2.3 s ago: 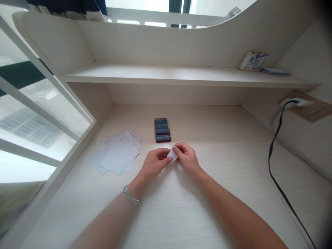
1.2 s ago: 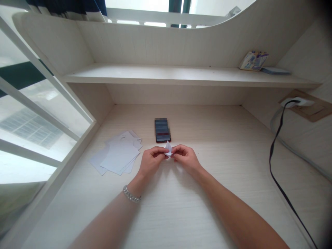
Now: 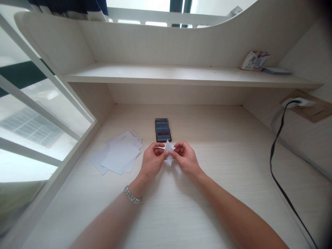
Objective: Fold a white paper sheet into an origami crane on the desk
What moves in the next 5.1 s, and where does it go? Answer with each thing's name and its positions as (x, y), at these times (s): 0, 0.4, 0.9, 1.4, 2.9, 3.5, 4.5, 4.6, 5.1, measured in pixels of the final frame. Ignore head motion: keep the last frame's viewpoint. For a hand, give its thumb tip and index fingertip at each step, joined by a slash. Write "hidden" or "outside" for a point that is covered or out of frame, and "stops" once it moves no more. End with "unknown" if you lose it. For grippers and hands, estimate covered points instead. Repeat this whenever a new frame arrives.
folded white origami paper: (169, 151) (167, 149) (163, 149) (162, 149) (169, 152) (170, 153) (173, 147) (173, 148) (172, 152)
left hand: (170, 152)/(164, 146) (169, 152)/(165, 146) (164, 148)/(158, 143) (163, 147)/(157, 142) (170, 152)/(170, 146) (165, 147)/(169, 147) (172, 154)/(171, 151) stops
right hand: (171, 152)/(175, 147) (169, 155)/(171, 148) (166, 159)/(168, 151) (168, 155)/(167, 159) (172, 154)/(173, 152) (174, 154)/(174, 150) (176, 147)/(174, 151) (176, 147)/(173, 149) (172, 151)/(173, 144)

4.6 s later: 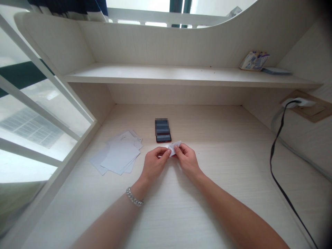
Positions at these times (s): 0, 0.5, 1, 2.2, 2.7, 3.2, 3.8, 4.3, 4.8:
folded white origami paper: (173, 148) (171, 152) (170, 151) (168, 152) (169, 154) stops
left hand: (171, 153)/(170, 152) (170, 152)/(170, 153) (170, 152)/(169, 155) (167, 149)/(166, 150) (169, 153)/(168, 152) (168, 152)/(166, 152) (161, 146)/(159, 144) (169, 153)/(169, 150) (169, 153)/(168, 149)
right hand: (176, 147)/(173, 149) (171, 152)/(172, 144) (173, 151)/(174, 145) (172, 150)/(171, 151) (170, 154)/(169, 152) (170, 155)/(168, 152) (175, 150)/(174, 151) (172, 152)/(170, 150) (172, 152)/(170, 148)

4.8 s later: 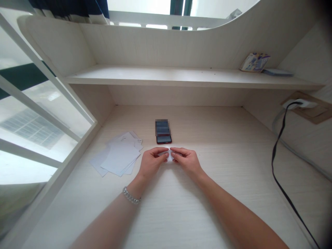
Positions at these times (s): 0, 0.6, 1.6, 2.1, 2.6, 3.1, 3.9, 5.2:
left hand: (169, 154)/(169, 150) (169, 156)/(168, 153) (170, 157)/(170, 156) (170, 159)/(171, 157) (169, 158)/(171, 156) stops

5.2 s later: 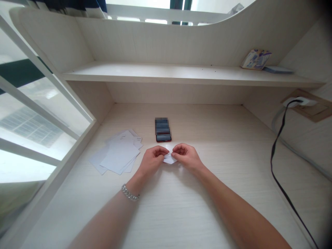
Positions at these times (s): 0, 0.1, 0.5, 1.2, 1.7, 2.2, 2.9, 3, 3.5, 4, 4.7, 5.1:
folded white origami paper: (170, 156) (170, 156) (170, 158) (169, 155) (170, 155) (170, 156) (167, 148) (167, 146) (169, 152) (169, 155) stops
left hand: (164, 157)/(169, 153) (166, 156)/(169, 152) (170, 157)/(169, 153) (165, 157)/(167, 152) (167, 156)/(167, 152) (166, 158)/(169, 152) (166, 151)/(165, 147) (167, 151)/(168, 147) (165, 150)/(165, 145) (169, 154)/(169, 152) (168, 157)/(169, 155) (168, 155)/(169, 155)
right hand: (172, 155)/(174, 152) (172, 155)/(173, 152) (173, 158)/(172, 154) (173, 156)/(175, 151) (175, 156)/(173, 151) (173, 156)/(173, 152) (172, 153)/(167, 148) (171, 151)/(167, 147) (172, 150)/(170, 151) stops

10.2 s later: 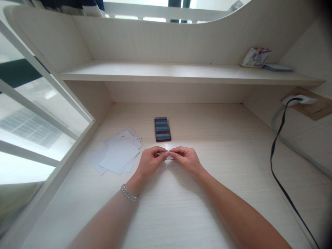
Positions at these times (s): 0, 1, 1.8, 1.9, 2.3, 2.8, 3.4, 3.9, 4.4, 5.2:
folded white origami paper: (169, 154) (168, 155) (168, 157) (169, 158) (170, 158) (170, 155) (170, 163) stops
left hand: (168, 155)/(168, 153) (167, 151)/(169, 154) (169, 155)/(169, 156) (169, 155)/(169, 156) (169, 154)/(169, 156) (166, 151)/(166, 153) (168, 160)/(170, 162) (165, 160)/(167, 162) (170, 157)/(170, 160) (169, 159)/(170, 162)
right hand: (171, 154)/(169, 153) (171, 153)/(170, 154) (173, 156)/(171, 158) (173, 157)/(171, 158) (175, 157)/(172, 158) (176, 152)/(174, 152) (173, 159)/(172, 161) (175, 157)/(174, 159) (173, 156)/(172, 158) (176, 160)/(173, 162)

